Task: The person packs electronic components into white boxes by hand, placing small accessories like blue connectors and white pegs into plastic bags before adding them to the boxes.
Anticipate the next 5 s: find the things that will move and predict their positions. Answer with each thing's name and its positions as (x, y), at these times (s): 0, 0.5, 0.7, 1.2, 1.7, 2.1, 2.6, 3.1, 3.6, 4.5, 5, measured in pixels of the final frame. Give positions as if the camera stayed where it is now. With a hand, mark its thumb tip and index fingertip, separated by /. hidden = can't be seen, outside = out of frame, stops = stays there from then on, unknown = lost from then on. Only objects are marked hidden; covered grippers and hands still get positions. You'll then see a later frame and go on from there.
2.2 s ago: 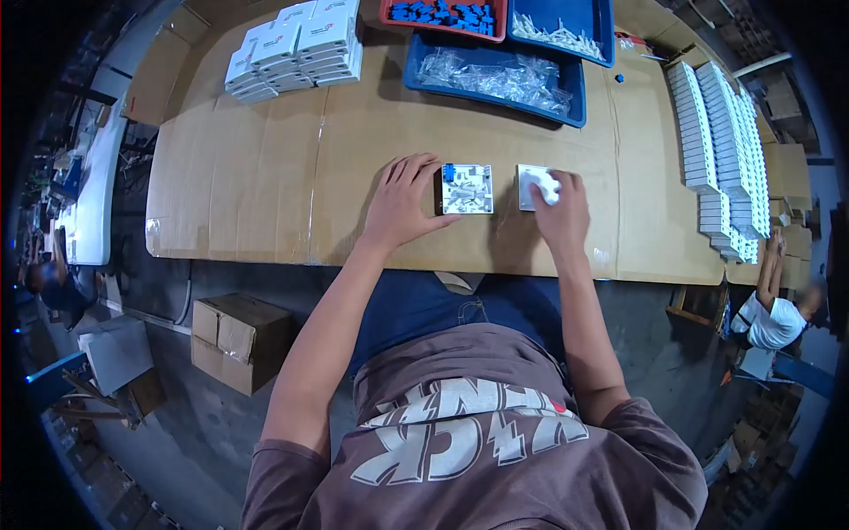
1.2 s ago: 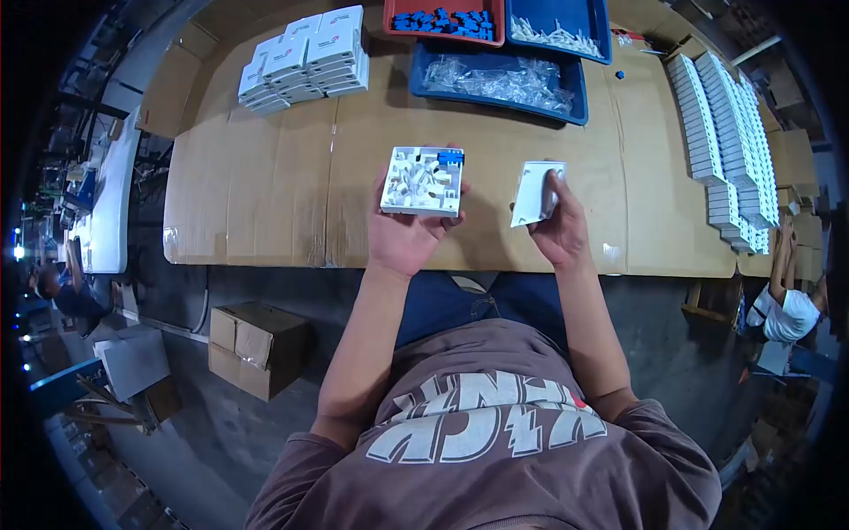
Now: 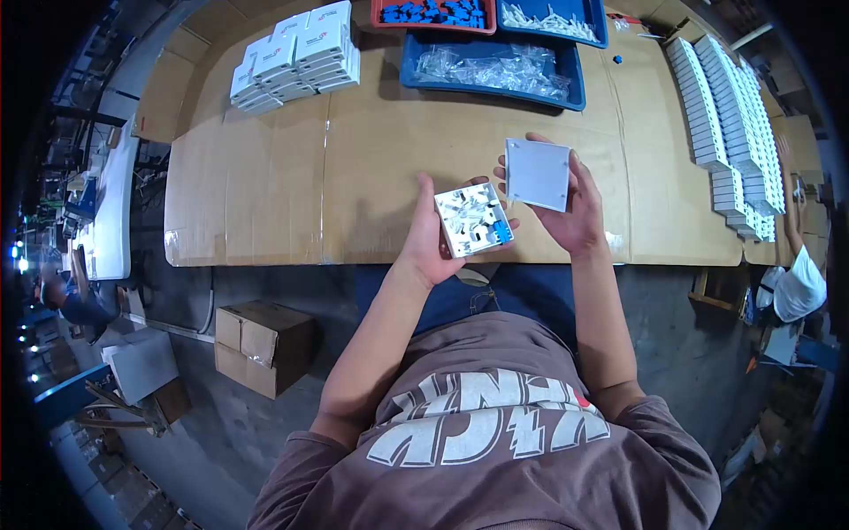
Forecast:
white plastic box base filled with accessories and a blue connector: (474, 220) (480, 218) (480, 218) (475, 219) (475, 221) (474, 221) (472, 229) (466, 234) (465, 230) (446, 236) (441, 241)
white square box lid with logo: (537, 174) (509, 180) (505, 182) (481, 182) (474, 187) (468, 196) (469, 209) (467, 219) (463, 212) (442, 229) (441, 234)
left hand: (426, 175)/(490, 182) (439, 178)/(496, 191) (439, 179)/(496, 192) (437, 182)/(492, 188) (435, 184)/(488, 186) (435, 188)/(485, 189) (443, 197)/(485, 200) (443, 204)/(483, 205) (425, 197)/(473, 194) (422, 205)/(457, 201) (424, 206)/(466, 202)
right hand: (575, 153)/(527, 137) (524, 163)/(488, 154) (516, 169)/(484, 161) (489, 191)/(470, 173) (482, 191)/(466, 183) (472, 199)/(460, 192) (460, 206)/(457, 209) (449, 215)/(455, 225) (455, 207)/(446, 213) (446, 233)/(439, 219) (448, 242)/(434, 219)

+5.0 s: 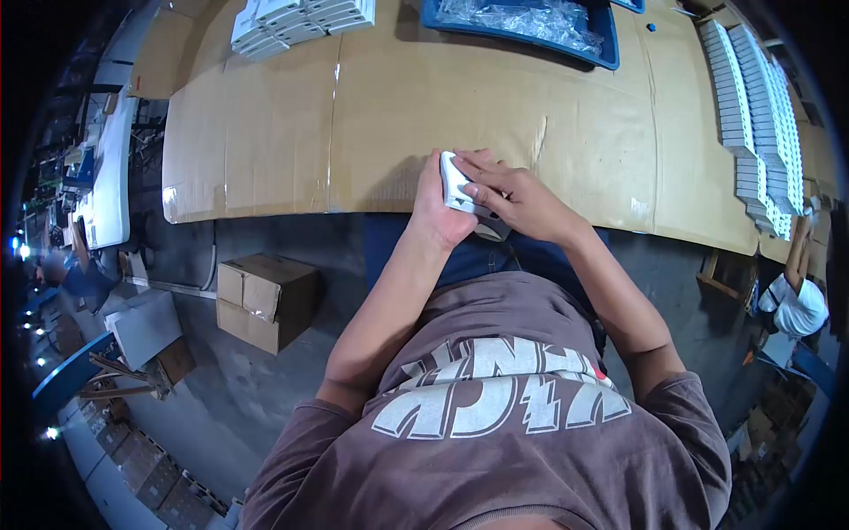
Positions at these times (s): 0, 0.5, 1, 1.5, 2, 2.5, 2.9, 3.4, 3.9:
white plastic box base filled with accessories and a blue connector: (460, 189) (470, 136) (527, 148) (537, 155) (522, 156) (517, 146) (527, 128) (586, 150) (558, 153)
white square box lid with logo: (462, 182) (473, 131) (520, 162) (535, 171) (520, 171) (516, 159) (530, 147) (576, 158) (560, 160)
left hand: (443, 152)/(489, 150) (452, 114)/(455, 81) (523, 155)/(511, 116) (534, 181)/(534, 134) (514, 181)/(519, 138) (509, 166)/(512, 134) (512, 130)/(510, 104) (540, 165)/(540, 129) (529, 188)/(523, 152)
right hand: (471, 191)/(455, 165) (512, 136)/(493, 139) (528, 162)/(531, 120) (538, 190)/(544, 143) (526, 187)/(532, 144) (520, 176)/(524, 141) (534, 146)/(576, 102) (565, 160)/(589, 113) (546, 187)/(599, 127)

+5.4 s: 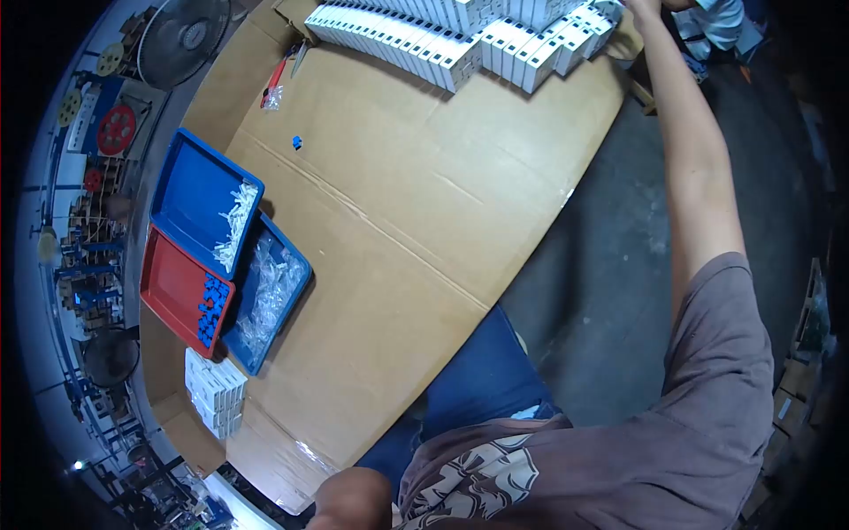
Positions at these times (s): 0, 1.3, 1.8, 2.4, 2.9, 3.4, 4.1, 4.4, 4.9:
empty white plastic box base: hidden hidden hidden (194, 381) (194, 381) (184, 379) (163, 478) (183, 459) (268, 473)
white square box lid with logo: hidden hidden hidden (191, 381) (191, 381) (181, 379) (161, 479) (181, 462) (264, 476)

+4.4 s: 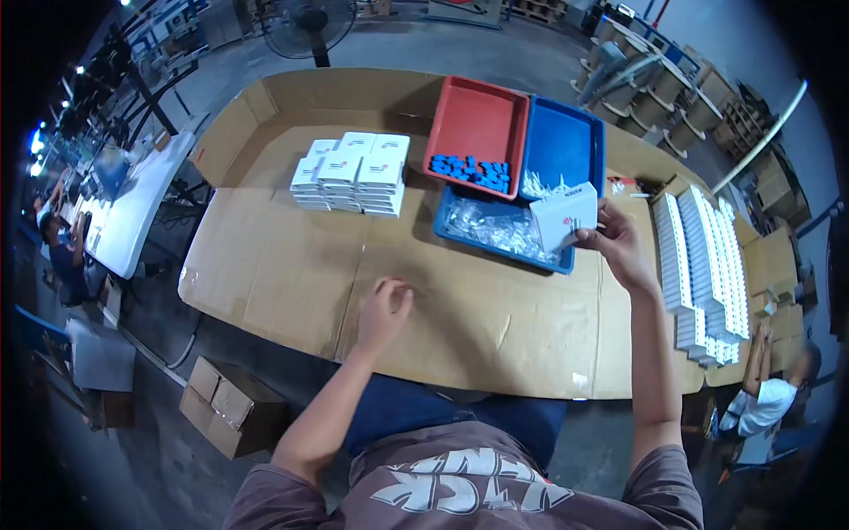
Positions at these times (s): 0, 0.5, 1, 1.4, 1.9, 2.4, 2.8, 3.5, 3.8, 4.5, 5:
empty white plastic box base: (565, 219) (549, 322) (482, 318) (449, 326) (481, 328) (510, 328) (482, 327) (453, 310) (482, 316) (487, 330) (476, 332)
white square box lid with logo: (565, 216) (556, 320) (494, 319) (455, 325) (487, 328) (517, 327) (489, 326) (459, 311) (490, 316) (497, 330) (484, 332)
left hand: (411, 294)/(405, 287) (532, 310)/(535, 279) (465, 291)/(486, 290) (446, 301)/(468, 300) (478, 315)/(494, 315) (500, 315)/(512, 317) (475, 316)/(484, 308) (454, 307)/(446, 280) (480, 318)/(468, 288) (487, 334)/(477, 297) (485, 348)/(463, 297)
right hand: (578, 229)/(578, 216) (561, 320)/(543, 313) (483, 342)/(490, 288) (452, 356)/(459, 289) (488, 356)/(490, 299) (517, 354)/(511, 304) (498, 354)/(488, 303) (457, 337)/(462, 307) (480, 345)/(483, 314) (498, 348)/(495, 321) (480, 338)/(470, 320)

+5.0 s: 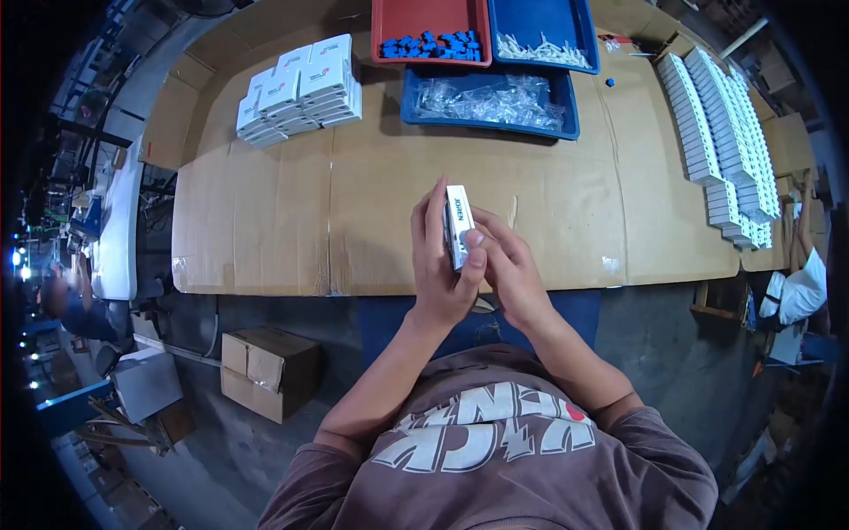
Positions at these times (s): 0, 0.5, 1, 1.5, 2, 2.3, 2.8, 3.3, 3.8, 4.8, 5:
empty white plastic box base: (459, 227) (451, 241) (448, 245) (451, 239) (426, 255) (425, 241) (458, 272) (476, 274) (464, 254) (431, 236) (458, 241)
white square box lid with logo: (468, 225) (461, 239) (459, 241) (460, 237) (439, 250) (438, 238) (469, 266) (484, 269) (472, 245) (439, 229) (466, 236)
left hand: (480, 246)/(439, 184) (472, 264)/(438, 191) (480, 263)/(438, 199) (465, 263)/(441, 202) (436, 282)/(417, 217) (433, 283)/(412, 198) (421, 237)/(478, 221) (442, 239)/(491, 225) (429, 227)/(465, 219) (469, 266)/(399, 207) (483, 278)/(429, 212)
right hand: (472, 233)/(459, 212) (466, 230)/(447, 220) (453, 241)/(441, 225) (468, 241)/(447, 256) (450, 252)/(440, 286) (463, 232)/(434, 231) (457, 317)/(450, 240) (477, 320)/(482, 239) (498, 256)/(493, 225) (491, 216)/(484, 230) (480, 234)/(466, 222)

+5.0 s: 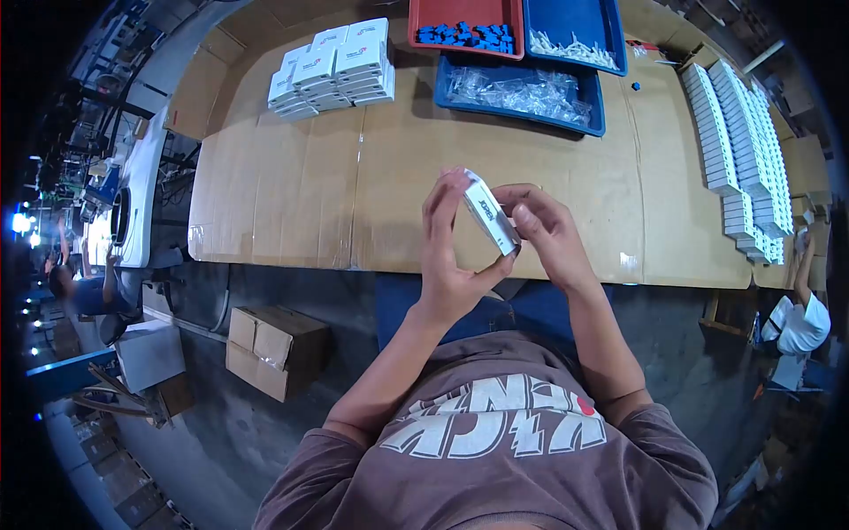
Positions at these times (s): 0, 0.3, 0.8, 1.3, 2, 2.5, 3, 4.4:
empty white plastic box base: (490, 213) (504, 199) (493, 209) (465, 214) (481, 213) (489, 231) (474, 239) (518, 230)
white square box lid with logo: (497, 209) (514, 196) (500, 198) (475, 203) (492, 208) (500, 229) (490, 238) (592, 193)
left hand: (511, 253)/(465, 181) (527, 271)/(470, 173) (476, 198)/(483, 175) (453, 204)/(473, 193) (501, 250)/(458, 172) (511, 287)/(472, 184) (478, 256)/(463, 194) (487, 198)/(525, 200)
right hand: (511, 208)/(497, 197) (525, 240)/(520, 182) (533, 249)/(529, 201) (494, 245)/(491, 201) (527, 195)/(495, 182) (491, 228)/(480, 200) (497, 232)/(474, 254) (617, 195)/(575, 163)

